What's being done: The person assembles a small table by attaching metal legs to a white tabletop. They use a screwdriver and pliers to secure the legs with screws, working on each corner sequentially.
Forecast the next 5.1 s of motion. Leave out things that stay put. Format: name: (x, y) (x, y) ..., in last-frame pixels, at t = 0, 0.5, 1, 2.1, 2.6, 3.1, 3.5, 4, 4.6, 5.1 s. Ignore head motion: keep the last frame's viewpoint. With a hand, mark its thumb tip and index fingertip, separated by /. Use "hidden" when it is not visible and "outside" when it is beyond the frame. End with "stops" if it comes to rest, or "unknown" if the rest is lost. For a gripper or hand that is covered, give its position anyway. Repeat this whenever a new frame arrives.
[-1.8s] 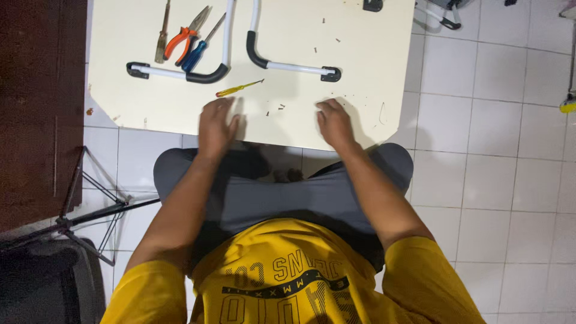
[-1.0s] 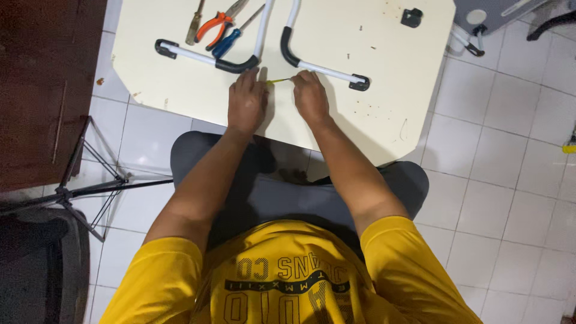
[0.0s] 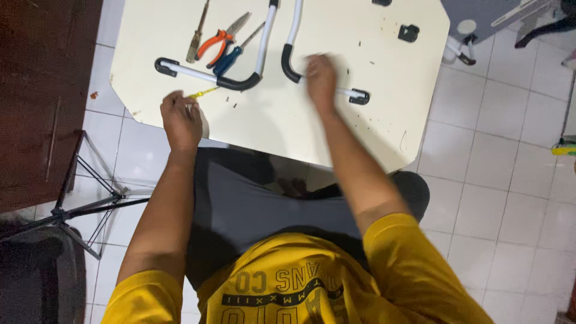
white folding table with metal legs: (279, 74) (279, 74) (279, 74) (279, 74) (279, 74) (279, 74) (279, 74) (275, 79) (276, 91) (264, 97)
small yellow screwdriver: (200, 94) (196, 93) (197, 94) (189, 88) stops
left hand: (195, 108)/(192, 103) (190, 110)/(189, 94) (191, 112)/(190, 95) (209, 120)/(191, 103) (212, 119)/(195, 101) (216, 120)/(190, 95) (216, 121)/(191, 96) (206, 114)/(182, 87) (207, 116)/(175, 118) (187, 96)/(154, 94)
right hand: (313, 69)/(308, 60) (367, 61)/(362, 57) (354, 56)/(352, 49) (347, 72)/(349, 67) (253, 89)/(255, 85) (312, 55)/(312, 46) (403, 50)/(412, 23) (415, 89)/(426, 105) (393, 119)/(391, 135) (358, 151)/(350, 159)

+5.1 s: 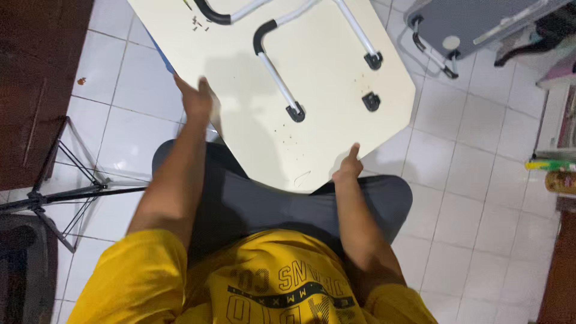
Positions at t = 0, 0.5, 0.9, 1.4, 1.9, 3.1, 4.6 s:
white folding table with metal legs: (284, 76) (276, 84) (274, 94) (271, 107) (275, 98) (234, 61) (234, 61)
orange-handled pliers: (248, 13) (248, 13) (248, 13) (248, 13) (248, 13) (248, 13) outside
left hand: (203, 76)/(171, 71) (189, 77)/(161, 68) (198, 114)/(177, 104) (183, 104)/(164, 94) (185, 108)/(154, 91) outside outside
right hand: (359, 144)/(349, 154) (320, 151)/(309, 154) (344, 144)/(338, 148) (367, 130)/(367, 138) (360, 127)/(380, 111) (290, 167)/(308, 140) (258, 117)/(279, 84)

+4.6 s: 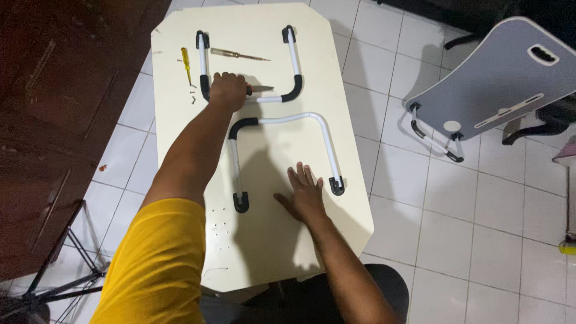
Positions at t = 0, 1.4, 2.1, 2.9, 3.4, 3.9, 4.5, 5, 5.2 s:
white folding table with metal legs: (259, 148) (259, 148) (259, 148) (271, 243) (269, 245) (268, 242) (268, 242) (268, 242) (273, 238)
orange-handled pliers: (249, 89) (263, 87) (279, 190) (285, 219) (285, 219) (285, 219) (285, 219) (286, 221) (327, 236)
blue-handled screwdriver: hidden hidden (280, 184) (281, 217) stops
screwdriver with translucent gray handle: (234, 54) (266, 75) (280, 173) (261, 218) stops
black plastic bracket: (324, 246) (324, 246) (324, 246) (324, 246) (324, 246) (318, 256) (289, 258) stops
left hand: (239, 89)/(237, 85) (257, 92)/(251, 71) (281, 204)/(269, 180) (239, 244)/(199, 227) (232, 238)/(201, 217) (233, 238)/(202, 216) (233, 237)/(203, 214) (228, 235)/(199, 214) (213, 232)/(175, 222)
right hand: (276, 195)/(293, 167) (266, 198)/(296, 176) (355, 203)/(372, 192) (349, 236)/(375, 240) (350, 254)/(362, 240) (313, 264)/(323, 245) (317, 244)/(319, 237) (283, 226)/(287, 229) (328, 244)/(324, 231)

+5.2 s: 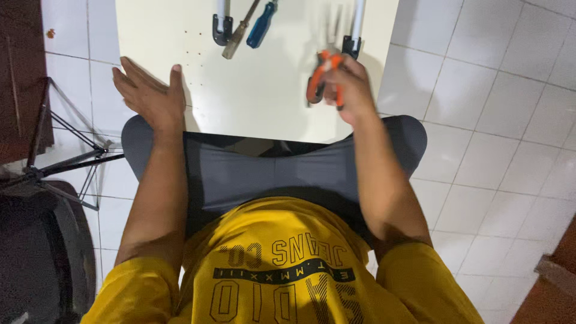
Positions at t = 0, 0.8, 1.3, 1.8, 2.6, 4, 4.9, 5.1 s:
white folding table with metal legs: (256, 67) (252, 76) (224, 82) stops
orange-handled pliers: (329, 61) (320, 114) (326, 105) (321, 96) (313, 95) (317, 113) (322, 109) (321, 109)
left hand: (180, 68)/(122, 55) (137, 47)/(91, 22) (257, 135)/(209, 76) (284, 113)/(278, 90) (288, 103)/(282, 84) (290, 97)/(281, 82) (288, 95)/(274, 92) (288, 95)/(273, 90)
right hand: (329, 75)/(325, 58) (319, 122)/(315, 127) (327, 120)/(335, 108) (333, 107)/(338, 109) (325, 110)/(329, 105) (319, 123)/(335, 135) (324, 120)/(333, 119) (324, 120)/(336, 122)

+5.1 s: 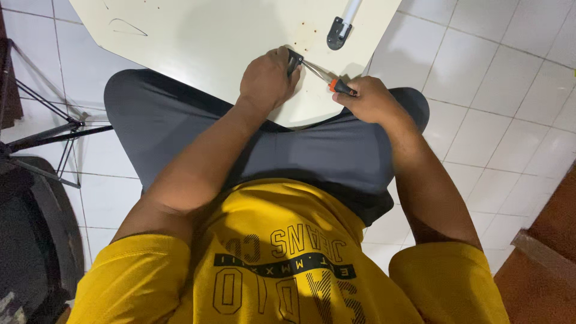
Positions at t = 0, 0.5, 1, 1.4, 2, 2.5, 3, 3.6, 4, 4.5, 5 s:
orange-handled pliers: (335, 85) (337, 80) (337, 74) (334, 77) (328, 75) (335, 82) (348, 45) outside outside stops
blue-handled screwdriver: hidden hidden hidden hidden outside outside outside outside outside (344, 82) (341, 81)
right hand: (335, 98)/(347, 100) (338, 93)/(345, 85) (335, 88)/(350, 76) (332, 88)/(346, 79) (332, 84)/(347, 81) (331, 92)/(333, 92) (347, 62)/(365, 59) outside outside (339, 84)/(343, 81) (334, 84)/(340, 81)

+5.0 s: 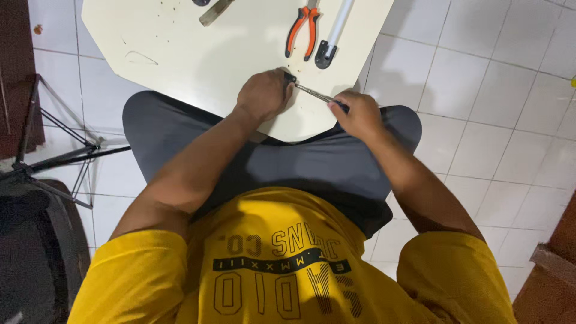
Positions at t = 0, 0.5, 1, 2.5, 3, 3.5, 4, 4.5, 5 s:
blue-handled screwdriver: (333, 102) (331, 103) (327, 104) (329, 92) (330, 82) (321, 76) (339, 107) stops
right hand: (331, 104)/(336, 101) (327, 102)/(333, 104) (322, 105)/(332, 104) (325, 100)/(336, 96) (326, 88)/(336, 83) (326, 76)/(331, 68) (331, 108)/(337, 107) (328, 108)/(335, 108) (327, 106)/(337, 108)

